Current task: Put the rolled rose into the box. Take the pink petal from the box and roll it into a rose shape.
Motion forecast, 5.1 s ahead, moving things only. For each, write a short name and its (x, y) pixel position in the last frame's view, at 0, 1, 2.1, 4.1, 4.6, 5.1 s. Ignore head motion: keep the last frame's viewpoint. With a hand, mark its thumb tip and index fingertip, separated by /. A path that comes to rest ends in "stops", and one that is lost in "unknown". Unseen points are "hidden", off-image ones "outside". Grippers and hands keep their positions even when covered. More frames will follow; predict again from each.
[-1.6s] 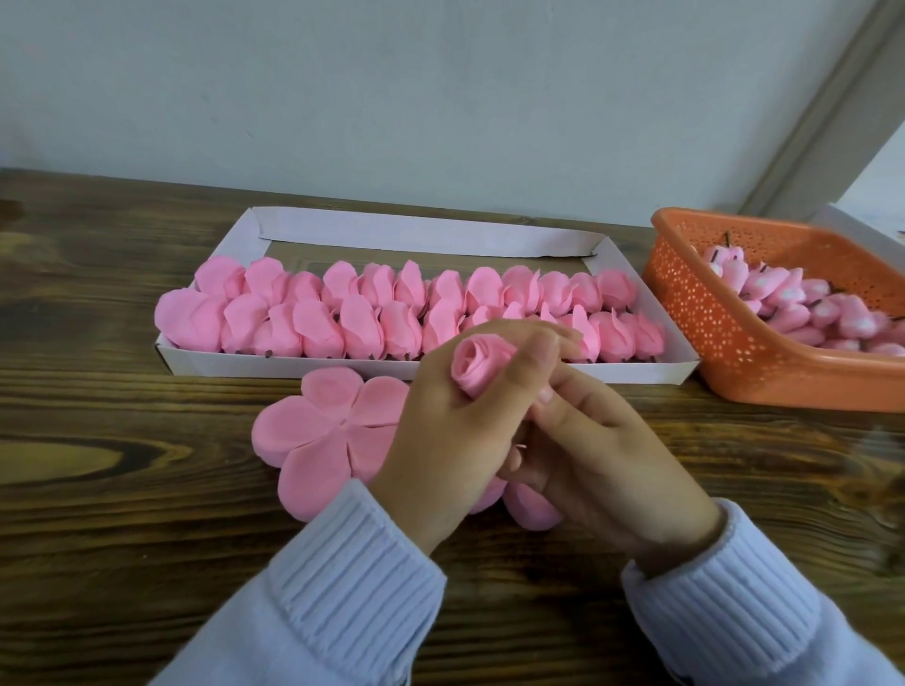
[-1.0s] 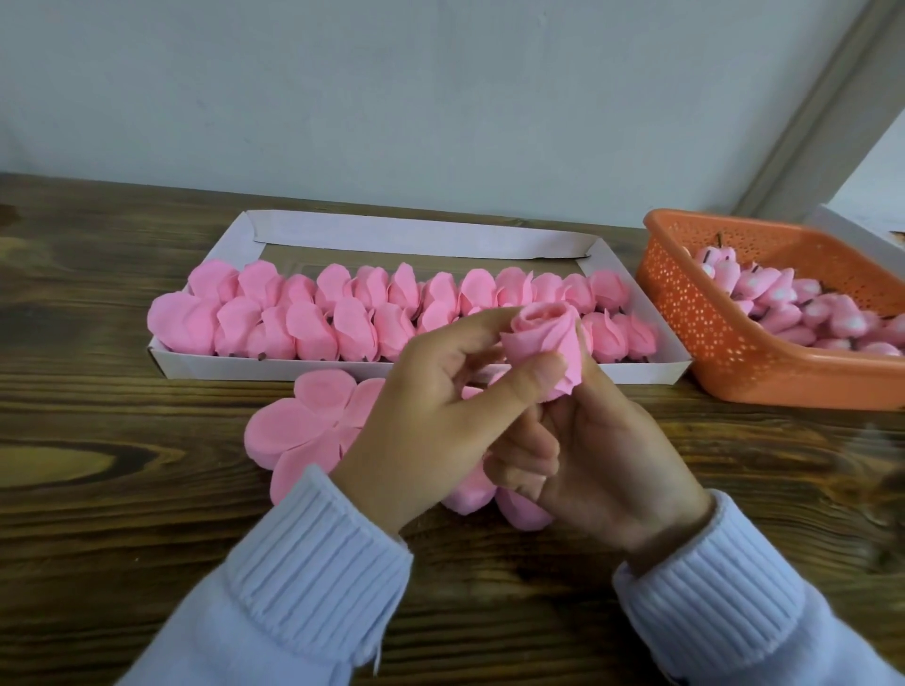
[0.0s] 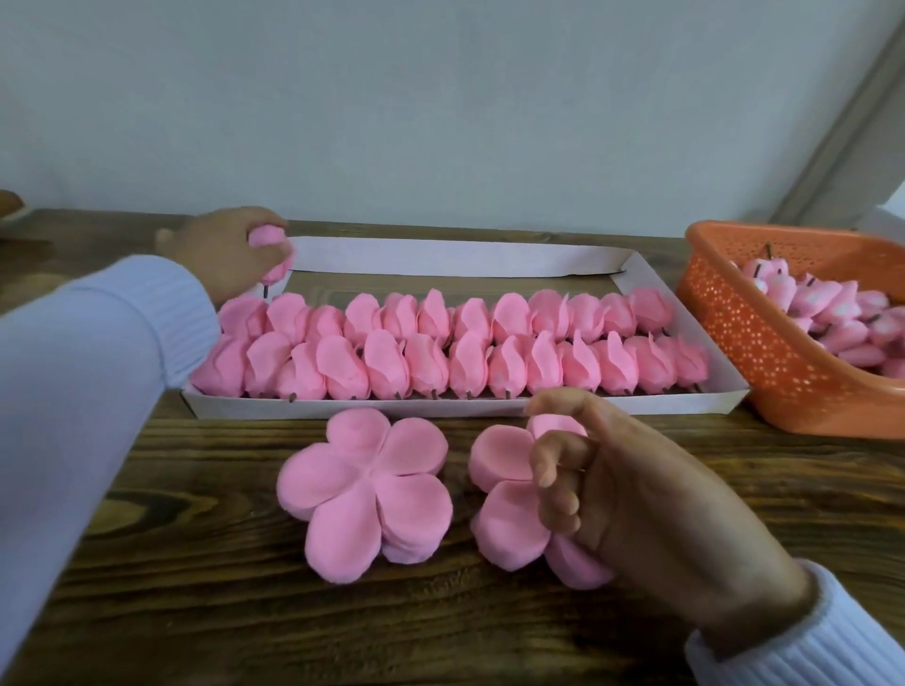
pink rolled rose: (270, 253) (280, 279) (275, 285) stops
pink five-lobed petal sheet: (526, 495) (526, 495) (526, 495) (526, 495) (526, 495) (537, 465)
left hand: (280, 249)/(283, 254) (274, 267)/(276, 279) (282, 237)/(270, 263) (500, 440)/(507, 425) (508, 464)/(534, 415) (534, 393)/(516, 412)
right hand: (588, 414)/(522, 410) (575, 425)/(523, 426) (606, 393)/(552, 380) (733, 327)/(719, 300) unknown

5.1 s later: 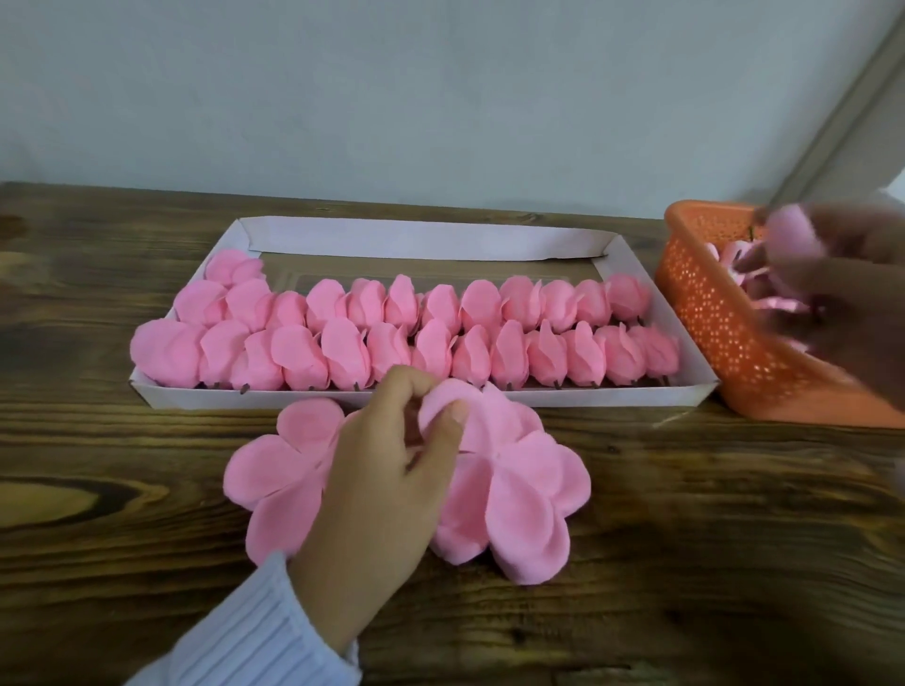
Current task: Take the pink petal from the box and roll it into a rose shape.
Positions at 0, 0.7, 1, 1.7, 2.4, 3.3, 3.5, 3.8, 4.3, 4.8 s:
pink five-lobed petal sheet: (491, 460) (486, 452) (492, 435) (492, 439) (489, 441) (498, 431) (500, 437) (504, 439) (510, 442) (519, 452)
pink rose bud core with stem: (793, 243) (570, 391) (645, 378) (620, 387) (540, 421) (495, 438) (487, 442) (457, 439) (461, 441) (485, 477)
left hand: (474, 393)/(459, 411) (502, 436)/(489, 434) (482, 435)/(483, 447) (451, 428)/(468, 415) (451, 431)/(480, 420) (486, 395)/(525, 393) (544, 456)/(547, 418) (498, 431)/(512, 458) (512, 438)/(530, 427) (543, 463)/(581, 441)
right hand: (795, 290)/(799, 236) (539, 393)/(521, 380) (658, 330)/(618, 362) (572, 400)/(562, 381) (506, 428)/(520, 405) (477, 458)/(483, 428) (484, 454)/(482, 421) (513, 442)/(497, 409) (533, 412)/(537, 410) (507, 434)/(542, 402)

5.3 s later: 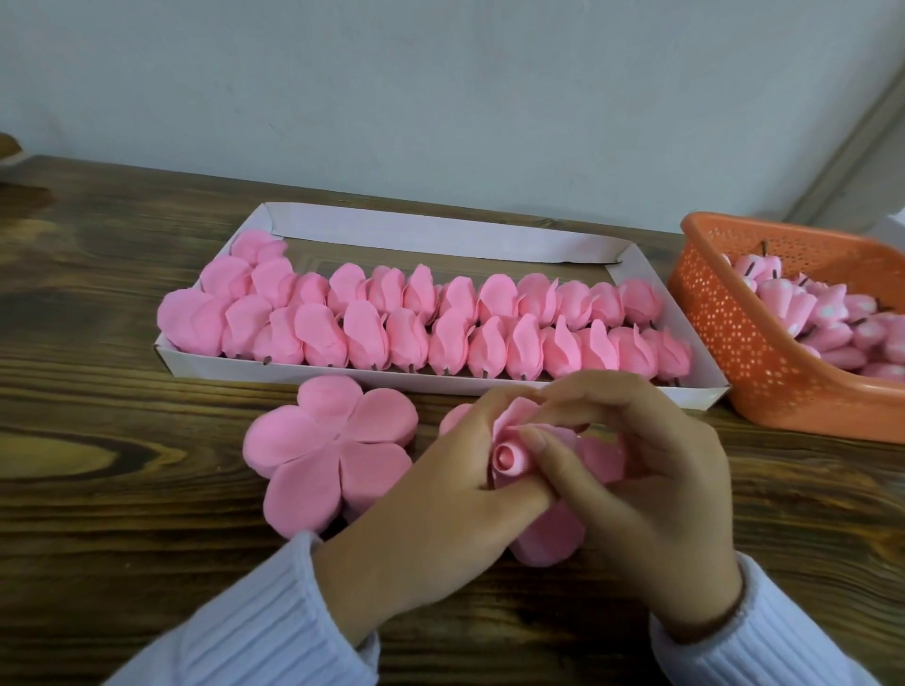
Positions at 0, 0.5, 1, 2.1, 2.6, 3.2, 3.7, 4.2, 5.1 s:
pink five-lobed petal sheet: (534, 450) (525, 431) (523, 423) (524, 451) (514, 455) (516, 444) (518, 442) (519, 440) (501, 419)
pink rose bud core with stem: (511, 457) (490, 423) (485, 415) (493, 439) (487, 419) (497, 424) (496, 425) (495, 418) (458, 408)
left hand: (565, 467)/(590, 413) (545, 418)/(576, 408) (524, 386)/(571, 379) (580, 427)/(636, 387) (546, 384)/(601, 426) (563, 426)/(601, 407) (558, 424)/(581, 413) (561, 420)/(589, 406) (524, 385)/(569, 354)
right hand: (528, 425)/(541, 381) (568, 384)/(567, 349) (505, 442)/(522, 364) (524, 463)/(505, 388) (514, 430)/(506, 386) (497, 453)/(505, 374) (531, 414)/(522, 417) (553, 410)/(553, 425) (513, 454)/(504, 399)

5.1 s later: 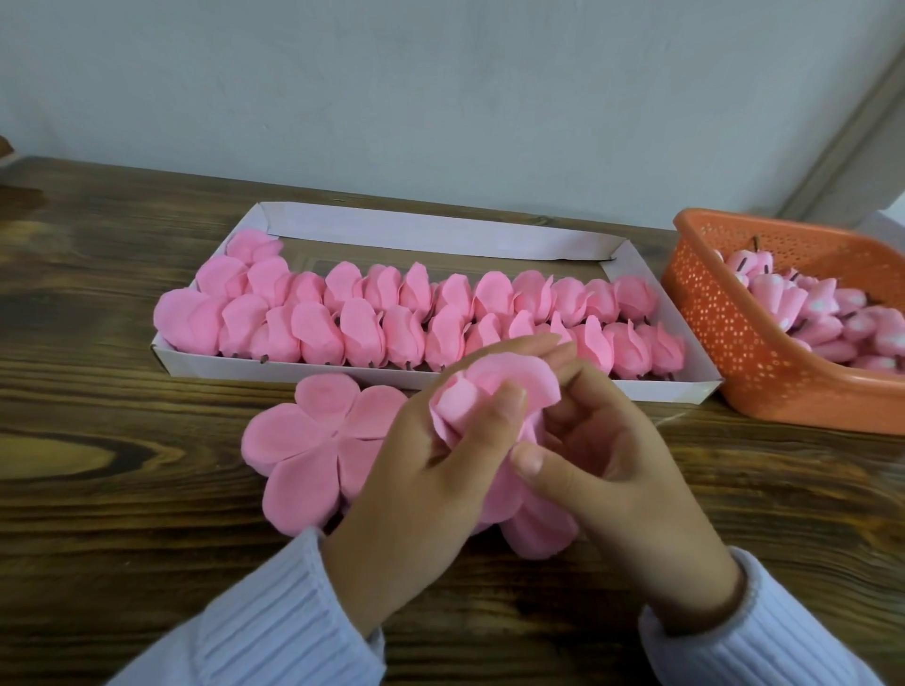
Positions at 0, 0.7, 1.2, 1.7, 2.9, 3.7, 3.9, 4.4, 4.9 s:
pink five-lobed petal sheet: (498, 413) (499, 437) (477, 409) (509, 420) (472, 413) (506, 433) (481, 409) (499, 411) (479, 408)
pink rose bud core with stem: (455, 403) (468, 448) (430, 415) (472, 431) (440, 414) (473, 427) (444, 407) (466, 416) (431, 415)
left hand: (519, 379)/(564, 348) (583, 453)/(601, 374) (504, 382)/(539, 351) (571, 417)/(600, 418) (516, 376)/(546, 435) (593, 445)/(602, 416) (567, 398)/(583, 372) (569, 414)/(605, 419) (577, 405)/(581, 420)
right hand: (510, 447)/(501, 394) (486, 463)/(480, 406) (510, 426)/(514, 399) (551, 400)/(588, 368) (485, 456)/(501, 401) (508, 433)/(470, 408) (513, 410)/(491, 404) (549, 399)/(558, 391) (566, 389)/(542, 379)

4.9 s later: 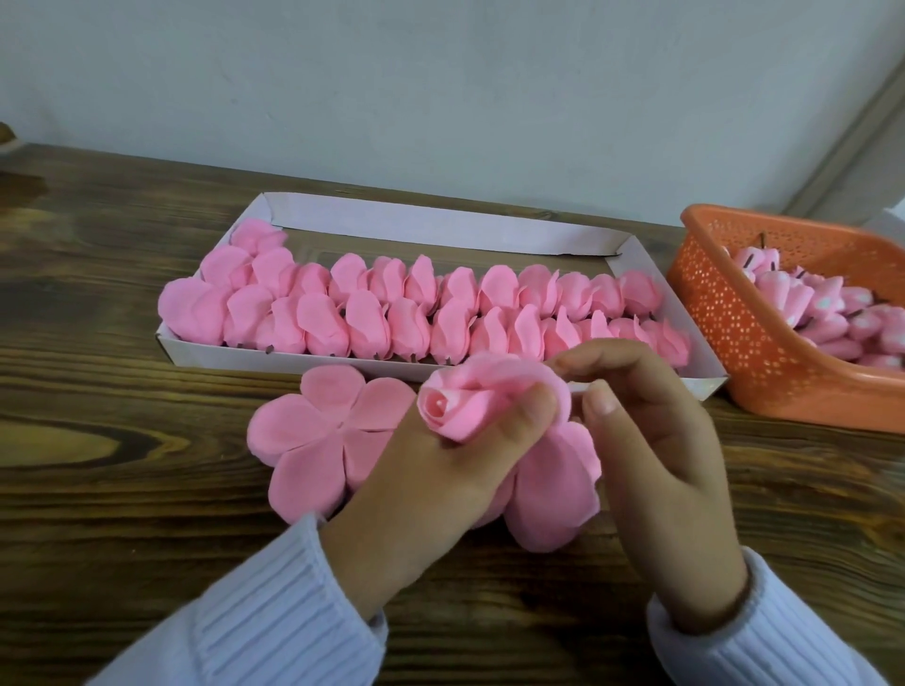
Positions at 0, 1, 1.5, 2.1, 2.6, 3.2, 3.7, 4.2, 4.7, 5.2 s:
pink five-lobed petal sheet: (489, 399) (514, 415) (524, 434) (481, 381) (508, 403) (484, 389) (460, 381) (476, 402) (483, 416) (480, 432)
pink rose bud core with stem: (441, 406) (472, 426) (507, 451) (460, 384) (506, 399) (474, 396) (445, 381) (459, 396) (467, 411) (469, 433)
left hand: (590, 398)/(593, 412) (591, 450)/(548, 423) (613, 499)/(602, 429) (544, 380)/(581, 376) (573, 417)/(590, 407) (583, 431)/(543, 417) (556, 401)/(536, 396) (573, 430)/(559, 421) (577, 427)/(573, 452) (586, 426)/(587, 462)
right hand: (575, 382)/(552, 372) (518, 431)/(468, 404) (514, 418)/(456, 409) (579, 397)/(535, 392) (558, 390)/(564, 398) (544, 412)/(530, 403) (502, 427)/(474, 429) (505, 446)/(461, 442) (506, 423)/(463, 455) (505, 425)/(461, 432)

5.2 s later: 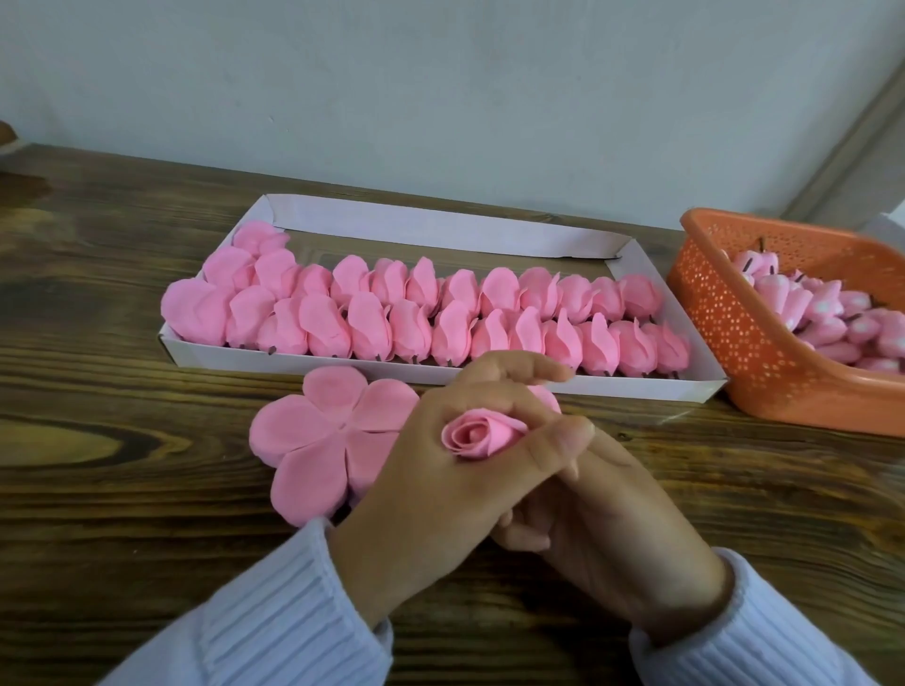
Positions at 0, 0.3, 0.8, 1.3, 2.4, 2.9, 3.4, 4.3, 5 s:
pink five-lobed petal sheet: (484, 433) (493, 440) (486, 438) (489, 442) (295, 291) (305, 373) (310, 359) (452, 268) (408, 301)
pink rose bud core with stem: (472, 434) (482, 438) (471, 438) (477, 444) (291, 285) hidden hidden (450, 256) (393, 294)
pink five-lobed petal sheet: (342, 430) (342, 430) (342, 430) (342, 430) (342, 430) (342, 430) (341, 429) (534, 402) (538, 417)
left hand: (589, 427)/(589, 463) (603, 451)/(598, 467) (587, 430)/(586, 444) (596, 434)/(578, 462) (373, 258)/(397, 283) (341, 370)/(303, 404) (331, 357)/(317, 382) (525, 295)/(527, 303) (482, 254)/(495, 322)
right hand: (508, 426)/(464, 433) (503, 435)/(462, 437) (516, 439)/(463, 420) (522, 443)/(452, 404) (545, 415)/(468, 425) (537, 419)/(467, 427) (536, 421)/(469, 431) (548, 415)/(522, 363) (546, 410)/(551, 396)

